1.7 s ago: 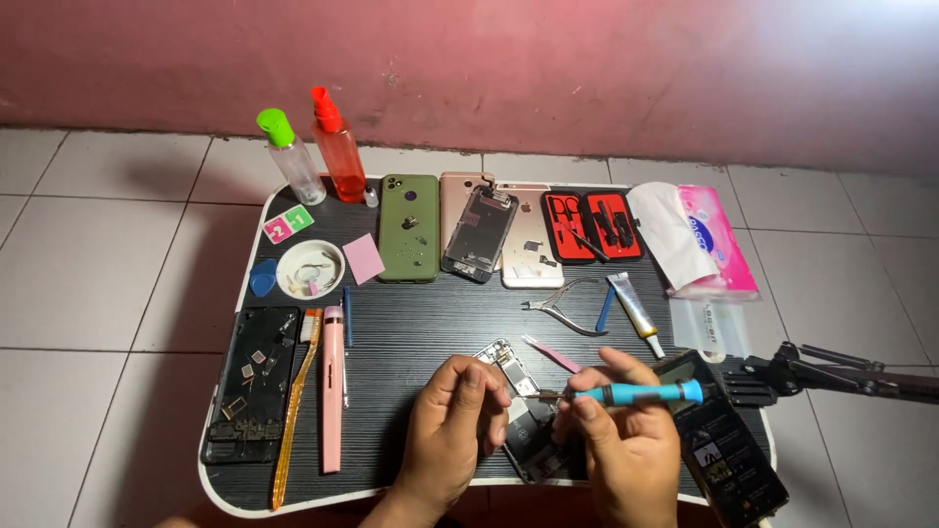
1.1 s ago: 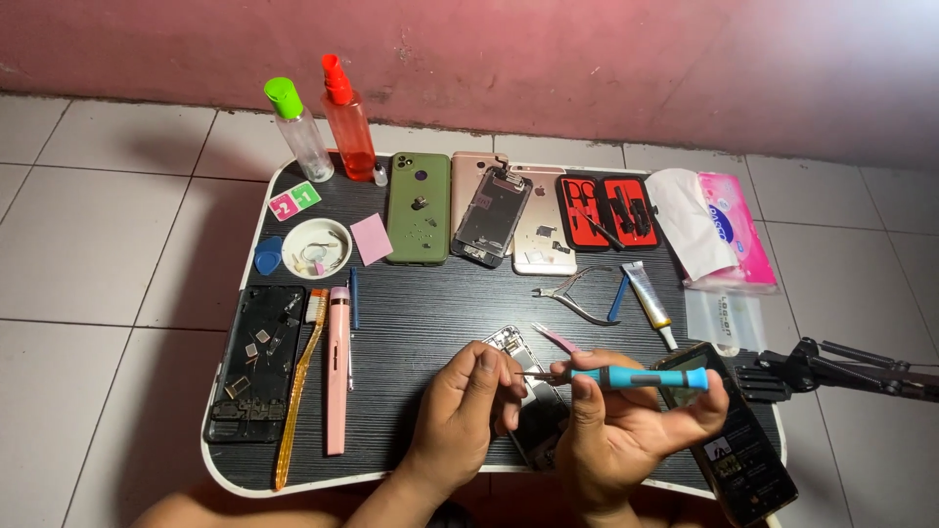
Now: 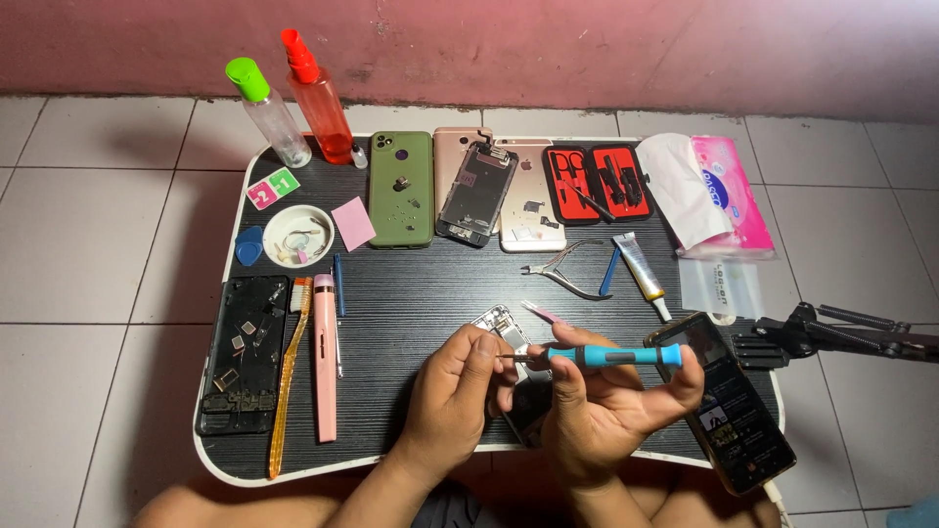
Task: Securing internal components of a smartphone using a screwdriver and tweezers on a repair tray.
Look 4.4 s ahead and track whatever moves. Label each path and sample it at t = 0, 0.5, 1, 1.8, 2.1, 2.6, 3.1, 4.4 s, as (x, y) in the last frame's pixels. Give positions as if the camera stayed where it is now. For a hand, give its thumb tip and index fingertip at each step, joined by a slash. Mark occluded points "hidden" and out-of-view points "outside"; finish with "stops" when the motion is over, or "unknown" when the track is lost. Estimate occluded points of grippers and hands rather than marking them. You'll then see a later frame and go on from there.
blue precision screwdriver: (599, 356) (602, 352) (605, 351) (615, 350) (648, 349) (627, 336) (636, 323) (555, 358)
opened smartphone with exposed battery: (521, 378) (521, 378) (521, 378) (521, 378) (521, 378) (517, 384) (529, 382) (509, 402)
left hand: (489, 339)/(506, 368) (487, 339)/(507, 373) (502, 349)/(511, 370) (502, 356)/(510, 317) (492, 355)/(469, 313) (508, 370)/(473, 310) (472, 402)/(507, 349) (463, 375)/(482, 367)
right hand: (562, 357)/(666, 353) (566, 357)/(678, 348) (568, 356)/(678, 347) (578, 354)/(685, 348) (621, 350)/(727, 345) (609, 337)/(691, 327) (632, 324)/(688, 316) (550, 369)/(609, 371)

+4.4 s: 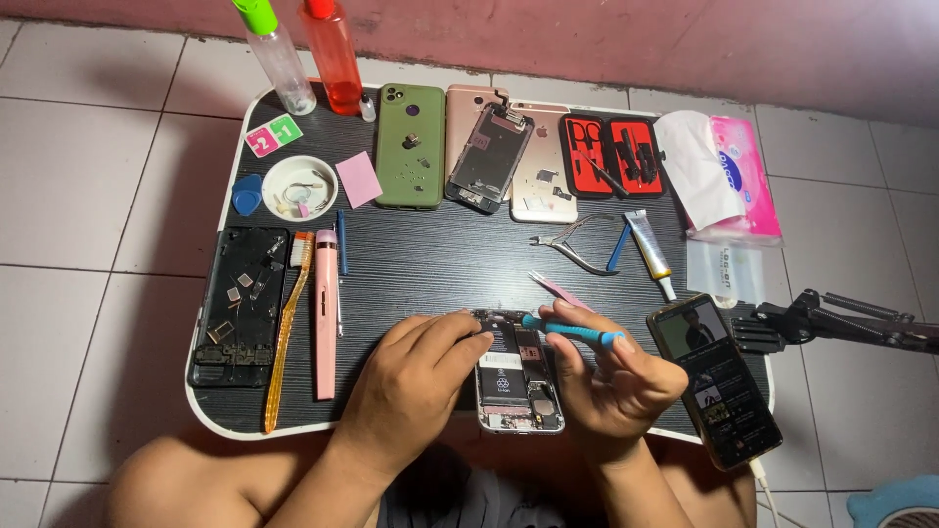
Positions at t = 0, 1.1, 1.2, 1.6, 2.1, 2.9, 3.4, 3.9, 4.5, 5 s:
blue precision screwdriver: (565, 330) (585, 366) (578, 363) (577, 357) (578, 359) (535, 347) (530, 342) stops
opened smartphone with exposed battery: (514, 373) (526, 373) (524, 372) (524, 375) (521, 359) (528, 354) stops
left hand: (467, 343)/(488, 336) (485, 362)/(493, 334) (485, 362)/(491, 332) (501, 400)/(491, 329) (504, 383)/(481, 321) (507, 379)/(476, 309) stops
right hand: (557, 342)/(623, 346) (585, 389)/(608, 390) (579, 383)/(592, 394) (580, 373)/(586, 344) (569, 377)/(582, 333) (539, 367)/(544, 342) (535, 358)/(546, 345) stops

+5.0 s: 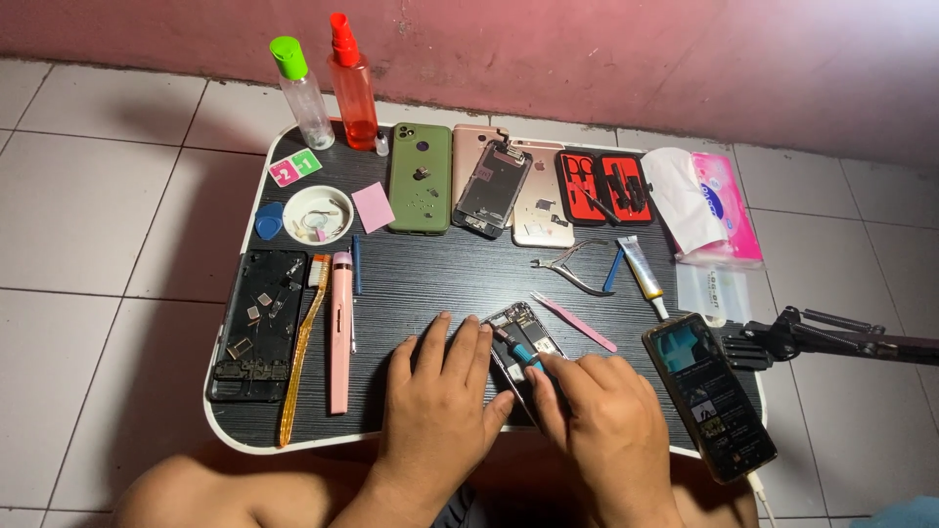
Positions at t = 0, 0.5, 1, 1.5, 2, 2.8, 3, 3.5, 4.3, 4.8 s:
blue precision screwdriver: (528, 359) (518, 355) (516, 347) (511, 343) (504, 349) (505, 346) (506, 347) (508, 342) stops
left hand: (514, 394)/(486, 327) (508, 392)/(485, 325) (509, 392)/(484, 322) (506, 389)/(482, 324) (478, 369)/(477, 330) (476, 369)/(476, 329) (485, 365)/(476, 326) (492, 364)/(480, 324) (504, 363)/(484, 321) (505, 360)/(481, 320)
right hand: (532, 374)/(545, 362) (516, 377)/(547, 390) (517, 370)/(543, 378) (511, 368)/(527, 351) (505, 378)/(531, 380) (505, 353)/(542, 378) (511, 366)/(539, 372) (511, 347)/(539, 368) (509, 347)/(535, 364) (508, 344)/(531, 369)

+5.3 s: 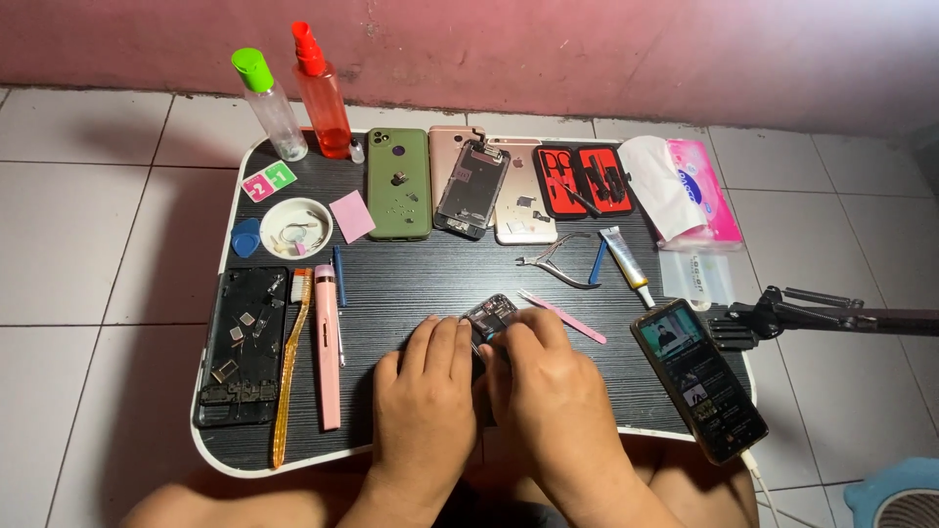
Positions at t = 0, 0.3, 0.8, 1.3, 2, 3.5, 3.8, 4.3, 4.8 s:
blue precision screwdriver: (489, 340) (492, 338) (487, 337) (490, 335) (491, 338) (514, 350) (494, 338) (575, 355) (593, 381)
opened smartphone with exposed battery: (514, 355) (512, 355) (511, 355) (511, 355) (513, 352) (514, 353) (514, 350) (517, 358) (515, 376)
left hand: (464, 358)/(465, 323) (462, 361)/(464, 323) (461, 362)/(463, 324) (458, 364)/(464, 324) (489, 369)/(465, 321) (492, 371)/(465, 322) (491, 371)/(465, 322) (498, 379)/(465, 324) (463, 385)/(478, 336)
right hand: (486, 351)/(510, 355) (500, 340)/(519, 365) (495, 341)/(514, 362) (497, 341)/(511, 362) (501, 352)/(515, 368) (504, 373)/(510, 339) (494, 358)/(508, 351) (578, 374)/(577, 345) (605, 399)/(598, 374)

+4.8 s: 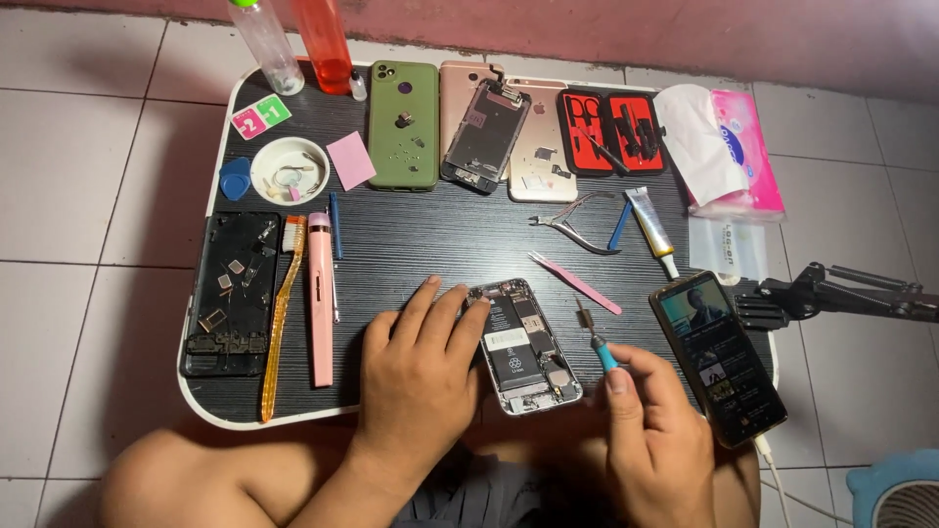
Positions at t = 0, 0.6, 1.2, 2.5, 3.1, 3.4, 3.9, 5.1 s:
blue precision screwdriver: (606, 358) (615, 295) (556, 302) (576, 301) (536, 311) (527, 321) (519, 316) (491, 351)
opened smartphone with exposed battery: (521, 348) (499, 359) (504, 366) (426, 333) (453, 354) (465, 354) (464, 353) (481, 366)
left hand: (465, 353)/(483, 303) (455, 325)/(483, 313) (459, 329)/(484, 315) (481, 369)/(436, 281) (512, 371)/(443, 312) (515, 363)/(447, 302) (518, 360)/(433, 288) (477, 369)/(467, 352)
right hand: (618, 379)/(612, 350) (595, 308)/(599, 280) (536, 317)/(598, 299) (560, 318)/(639, 297) (543, 326)/(596, 326) (532, 342)/(581, 345) (520, 339)/(561, 333) (511, 404)/(498, 393)

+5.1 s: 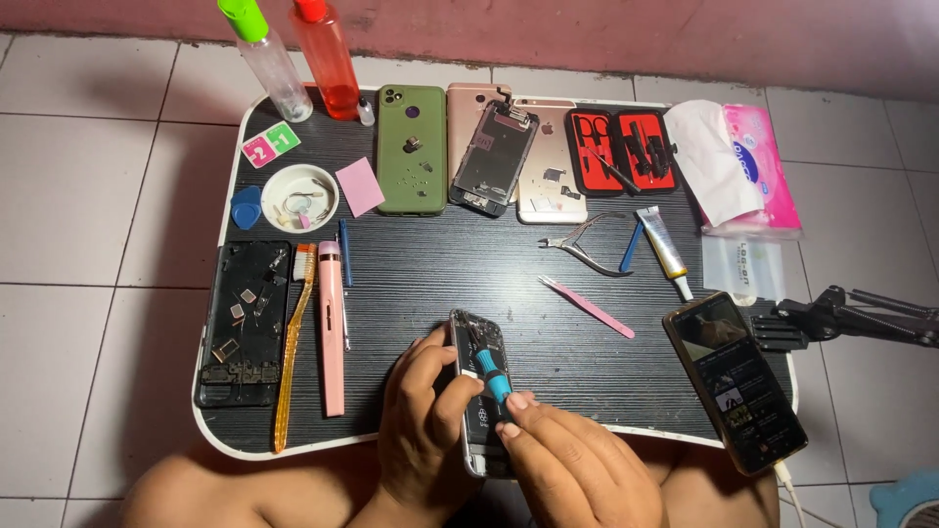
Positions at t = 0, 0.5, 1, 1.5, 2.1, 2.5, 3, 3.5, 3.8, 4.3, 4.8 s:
blue precision screwdriver: (496, 381) (497, 381) (523, 376) (534, 379) (526, 373) (512, 370) (501, 371) (501, 378) stops
opened smartphone with exposed battery: (487, 395) (483, 398) (500, 375) (512, 376) (519, 379) (520, 376) stops
left hand: (483, 397)/(473, 380) (478, 392)/(473, 392) (532, 403)/(523, 404) (451, 365)/(505, 320) (439, 335)/(489, 280) (447, 332)/(492, 288) stops
right hand: (517, 437)/(504, 426) (516, 416)/(516, 391) (534, 402)/(525, 365) (508, 431)/(533, 358) (545, 402)/(542, 363) (535, 399)/(534, 368) (511, 403)/(517, 370) (506, 404)/(520, 379) stops

